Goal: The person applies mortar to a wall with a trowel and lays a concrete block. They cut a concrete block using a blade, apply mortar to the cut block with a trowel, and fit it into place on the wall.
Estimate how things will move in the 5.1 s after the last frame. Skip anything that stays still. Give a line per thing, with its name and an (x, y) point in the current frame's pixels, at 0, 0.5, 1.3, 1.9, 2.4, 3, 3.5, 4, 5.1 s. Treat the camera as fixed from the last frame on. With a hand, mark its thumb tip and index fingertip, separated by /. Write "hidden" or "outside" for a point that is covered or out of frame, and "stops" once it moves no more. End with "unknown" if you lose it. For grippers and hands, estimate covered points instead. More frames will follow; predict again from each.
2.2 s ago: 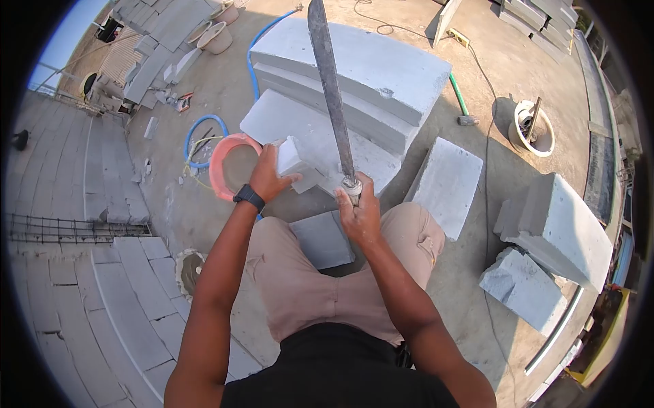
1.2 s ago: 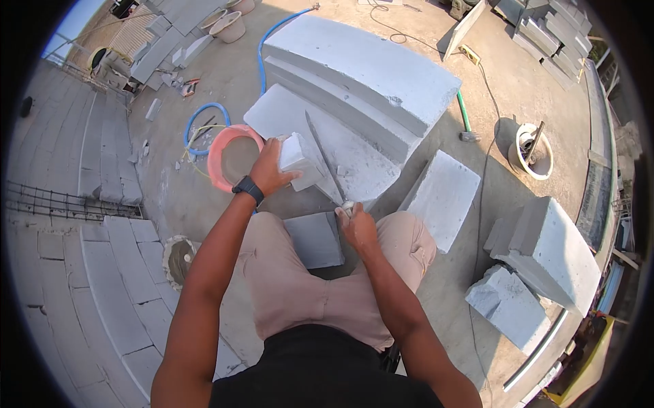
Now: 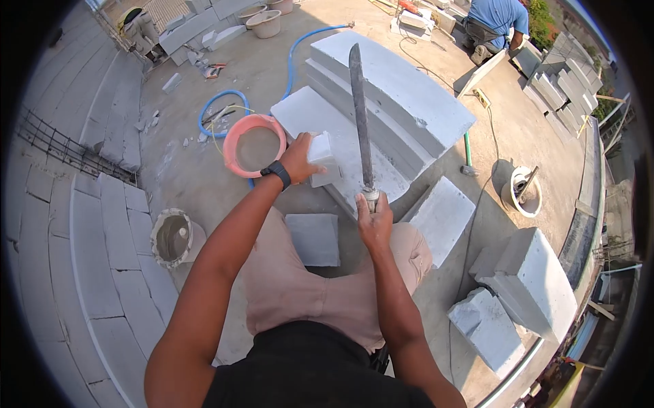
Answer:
small cut concrete block: (323, 157) (326, 156) (325, 155) (312, 163) (226, 240) (140, 271) (135, 257) (135, 246) (141, 252)
long machete blade: (362, 124) (348, 156) (351, 148) (353, 164) stops
mortar trowel: (181, 235) (181, 235) (181, 235) (181, 235) (181, 235) (189, 235) (187, 238) (163, 233) (186, 239)
left hand: (324, 172)/(319, 135) (326, 168)/(319, 133) (326, 167)/(320, 134) (318, 177)/(301, 149) (227, 244)/(207, 245) (143, 280)/(132, 283) (136, 264)/(128, 265) (139, 251)/(127, 250) (143, 263)/(132, 258)
right hand: (359, 196)/(368, 198) (353, 207)/(364, 211) (352, 204)/(362, 207) (360, 199)/(377, 198) (296, 245)/(309, 234) (190, 243)/(190, 235) (188, 240)/(191, 237) (171, 232)/(169, 224) (183, 240)/(188, 238)

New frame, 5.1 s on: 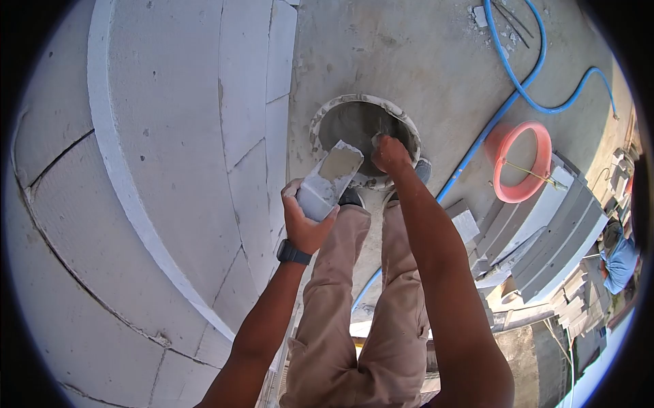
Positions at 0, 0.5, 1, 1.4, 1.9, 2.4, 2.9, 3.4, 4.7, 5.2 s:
small cut concrete block: (330, 180) (316, 187) (332, 175) (324, 180) (326, 190) (350, 181) (350, 182) (358, 177) hidden hidden
mortar trowel: (378, 146) (359, 167) (354, 206) (387, 138) (369, 139) (385, 175) (407, 168) (391, 176) stops
left hand: (333, 207)/(303, 181) (327, 202)/(297, 176) (343, 197)/(309, 172) (312, 203)/(285, 187) (290, 208)/(288, 192) (314, 192)/(332, 188) (312, 193)/(329, 187) (323, 205)/(327, 200) unknown
right hand: (378, 150)/(381, 145) (394, 225)/(397, 201) (376, 267)/(385, 247) (388, 166)/(394, 158) (390, 190)/(392, 174) (414, 233)/(424, 212) (426, 227)/(438, 207) (374, 213)/(373, 204) unknown

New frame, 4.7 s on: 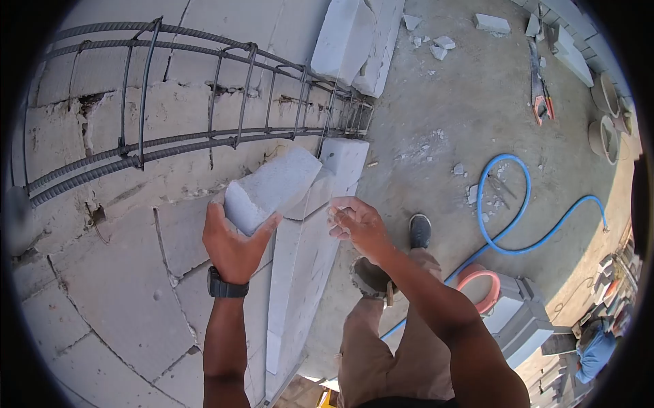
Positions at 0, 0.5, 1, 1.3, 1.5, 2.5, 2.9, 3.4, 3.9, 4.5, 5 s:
small cut concrete block: (272, 188) (276, 169) (293, 165) (297, 159) (298, 160) (321, 155) stops
left hand: (276, 218)/(233, 205) (273, 188)/(239, 185) (290, 176)/(254, 173) (294, 171)/(257, 167) (297, 171)/(261, 166) (324, 164)/(288, 157) (319, 163)/(286, 155) (323, 165)/(287, 155) (294, 163)/(292, 169) (301, 167)/(294, 172) (303, 167)/(294, 173)
right hand: (340, 213)/(337, 209) (342, 127)/(341, 120) (354, 119)/(346, 122) (363, 128)/(356, 128) (363, 139)/(355, 139) (378, 170)/(372, 167) (385, 188)/(383, 187) (364, 176)/(364, 173) (345, 166)/(348, 159) (341, 160)/(344, 137) (345, 159)/(344, 137)

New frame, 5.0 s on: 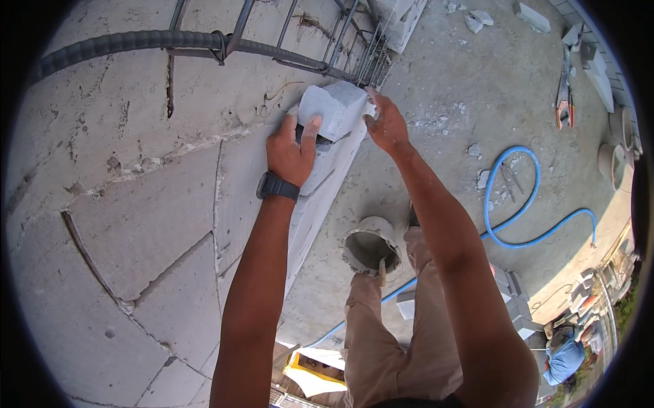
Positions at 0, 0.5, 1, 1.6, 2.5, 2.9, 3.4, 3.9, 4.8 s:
left hand: (319, 121)/(302, 129) (316, 121)/(304, 119) (316, 121)/(304, 123) (319, 122)/(304, 124) (319, 124)/(303, 112) (319, 124)/(302, 107) stops

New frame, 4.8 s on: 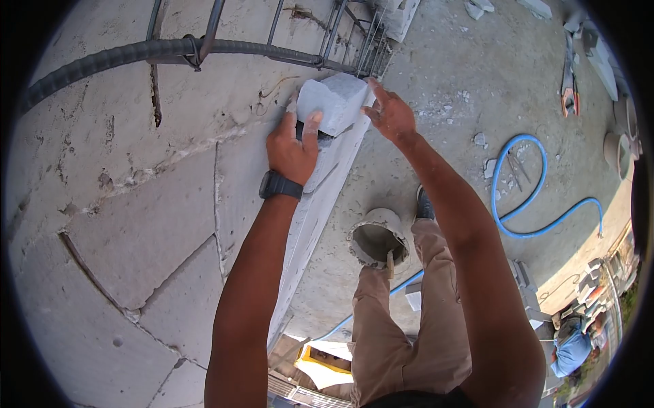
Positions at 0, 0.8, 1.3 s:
small cut concrete block: (331, 103) (332, 119) (304, 166)
left hand: (319, 116)/(301, 101) (316, 115)/(297, 90) (280, 248)/(266, 227)
right hand: (366, 111)/(371, 80) (377, 140)/(396, 121) (395, 273)/(406, 268)

